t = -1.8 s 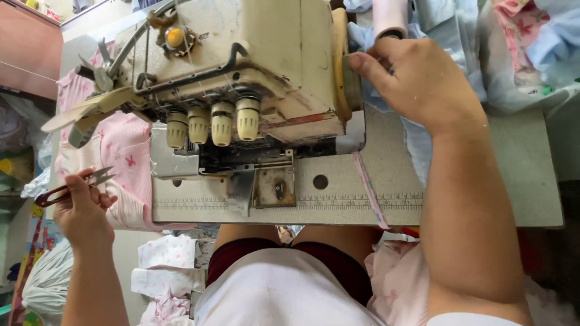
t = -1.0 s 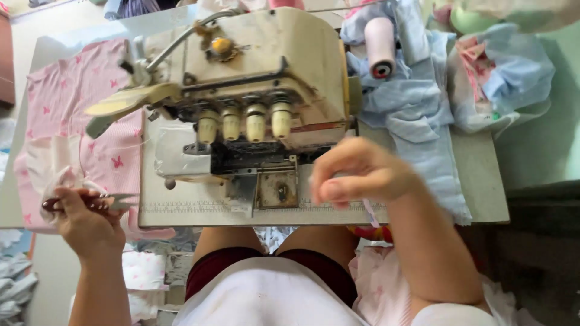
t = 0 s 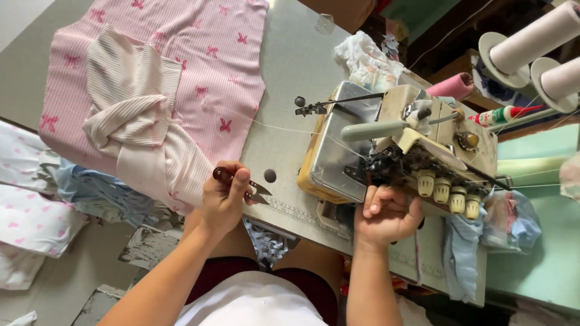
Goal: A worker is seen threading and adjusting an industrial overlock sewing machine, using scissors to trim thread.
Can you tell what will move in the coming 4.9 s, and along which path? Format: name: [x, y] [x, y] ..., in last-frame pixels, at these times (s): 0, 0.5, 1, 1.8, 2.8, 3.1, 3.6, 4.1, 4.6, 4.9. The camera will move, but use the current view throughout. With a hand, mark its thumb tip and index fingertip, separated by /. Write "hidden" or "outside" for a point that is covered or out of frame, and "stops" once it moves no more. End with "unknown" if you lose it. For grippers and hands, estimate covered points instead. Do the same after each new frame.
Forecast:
dark red thread snips: [243, 186] [233, 184] [249, 186] [247, 174] [241, 155] stops
left hand: [244, 171]/[247, 173] [237, 173]/[242, 176] [246, 174]/[250, 175] [238, 157]/[246, 166] [223, 149]/[228, 149] [224, 150]/[230, 150] [221, 153]/[224, 153] stops
right hand: [420, 203]/[383, 198] [423, 199]/[390, 196] [376, 182]/[380, 176] [385, 183]/[387, 179] [376, 182]/[382, 197] [373, 190]/[366, 173] [386, 188]/[383, 194] [377, 181]/[387, 177] [378, 181]/[386, 175] [395, 191]/[389, 188]

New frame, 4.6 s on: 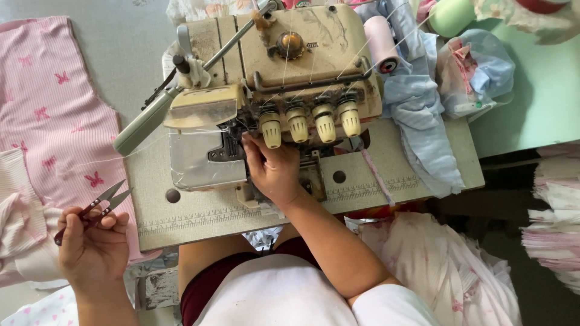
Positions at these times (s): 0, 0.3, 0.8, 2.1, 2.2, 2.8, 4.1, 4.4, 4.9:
dark red thread snips: [92, 212] [94, 211] [97, 216] [263, 183] [265, 182] [269, 193] [32, 203] stops
white thread strand: hidden hidden hidden hidden hidden hidden [253, 159] [282, 179] [297, 262]
left hand: [74, 219]/[76, 213] [73, 220]/[76, 215] [106, 232]/[88, 213] [270, 171]/[279, 156] [273, 170]/[281, 156] [296, 191]/[292, 174] [159, 191]/[136, 169] [212, 200]/[188, 139] [282, 272]/[294, 256]
right hand: [246, 144]/[244, 135] [258, 149]/[253, 147] [297, 146]/[278, 159] [317, 145]/[280, 160] [319, 146]/[277, 159] [340, 150]/[304, 159] [262, 175]/[264, 172] [349, 211]/[343, 210] [314, 234]/[309, 246]

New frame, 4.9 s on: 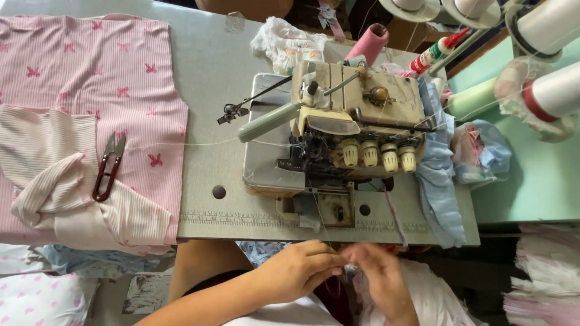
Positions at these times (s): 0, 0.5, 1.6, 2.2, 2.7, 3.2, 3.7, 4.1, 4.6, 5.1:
dark red thread snips: [109, 167] [109, 167] hidden outside outside outside outside outside outside [483, 230]
white thread strand: [343, 270] [327, 198] [342, 189] [351, 205] [354, 200] [351, 200] [340, 200] [341, 202] [344, 202] [432, 259]
left hand: [338, 272]/[348, 261] [317, 277]/[324, 272] unknown
right hand: [358, 249]/[345, 261] [338, 214]/[335, 215] [363, 221]/[354, 221] [369, 216]/[359, 219] [371, 216]/[363, 218] [370, 217]/[361, 219] [360, 216]/[355, 219] [360, 217]/[357, 219] [362, 218]/[359, 221] [514, 288]/[510, 290]

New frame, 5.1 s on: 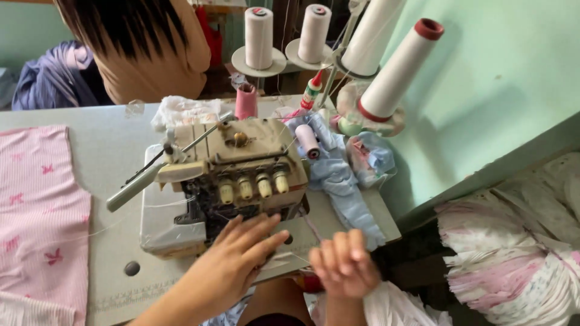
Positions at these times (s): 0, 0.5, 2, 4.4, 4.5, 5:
dark red thread snips: [305, 204] [248, 325] [242, 278] outside outside [177, 287]
white thread strand: [295, 256] [227, 244] [247, 258] [218, 268] [214, 284] [215, 275]
left hand: [262, 261]/[287, 234] outside [236, 277]/[244, 261] outside [202, 321]/outside [216, 296]/[212, 254]
right hand: [358, 258]/[358, 261] [241, 255]/[231, 260] [292, 255]/[281, 248] [265, 272]/[248, 248] [230, 289]/[218, 276] [230, 292]/[209, 269]

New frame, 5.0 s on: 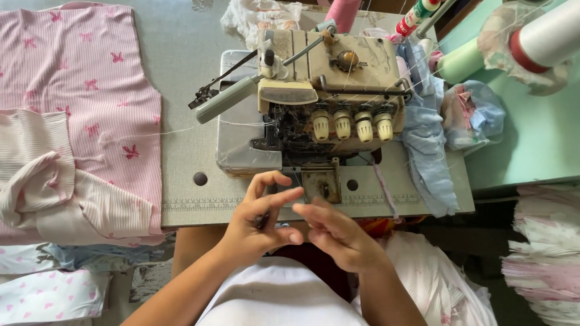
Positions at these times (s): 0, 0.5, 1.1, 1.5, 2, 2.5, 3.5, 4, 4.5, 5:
dark red thread snips: [262, 220] [253, 214] [246, 189] [212, 134] [211, 135] [210, 136] stops
white thread strand: [301, 217] [279, 221] [281, 181] [286, 141] [283, 138] [282, 138] [280, 134] stops
left hand: [300, 237]/[299, 195] [288, 213]/[269, 218] [253, 175]/[245, 179] [245, 127]/[218, 107] [244, 127]/[223, 112] [242, 128]/[221, 114] stops
right hand: [313, 236]/[299, 211] [293, 222]/[292, 217] [290, 186]/[288, 182] [292, 140]/[296, 149] [287, 137]/[291, 146] [285, 138]/[287, 144] [279, 133]/[283, 139] [278, 133]/[285, 142] [279, 132]/[286, 143] [278, 129]/[283, 137]

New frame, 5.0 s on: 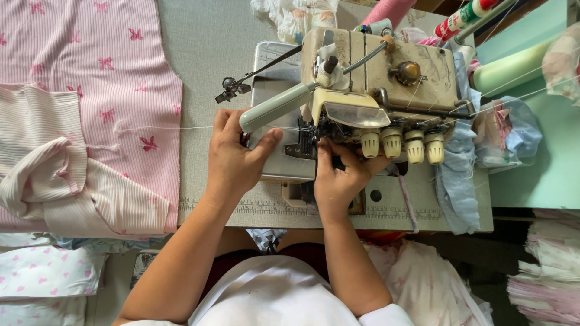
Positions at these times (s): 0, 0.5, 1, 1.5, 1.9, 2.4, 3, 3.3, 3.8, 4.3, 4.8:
dark red thread snips: [245, 139] [245, 139] [284, 248] [280, 254] [294, 255] [290, 240] [284, 222] [321, 219] [377, 194] [206, 184] [191, 136]
hinged sewing machine front cover: [308, 193] [308, 193] [308, 193] [308, 193] [308, 193] [362, 164] [350, 162] stops
white thread strand: [322, 139] [325, 138] [352, 160] [329, 140] [431, 187] [456, 256] [507, 193] hidden hidden hidden hidden
left hand: [279, 132]/[260, 114] [276, 133]/[254, 113] [303, 248]/[302, 244] [297, 256]/[296, 250] [321, 261]/[311, 215] [360, 224]/[339, 157] [304, 232]/[311, 215] [333, 232]/[323, 207] [380, 204]/[370, 198] [218, 182]/[215, 184] [199, 136]/[197, 137]
right hand: [323, 136]/[328, 145] [330, 138]/[334, 151] [360, 167]/[359, 160] [328, 142]/[322, 160] [496, 219]/[496, 218] [493, 287]/[491, 284] [523, 211]/[520, 209] [469, 290]/[463, 286] [430, 231]/[431, 230] [404, 251]/[398, 238] [452, 255]/[454, 229]

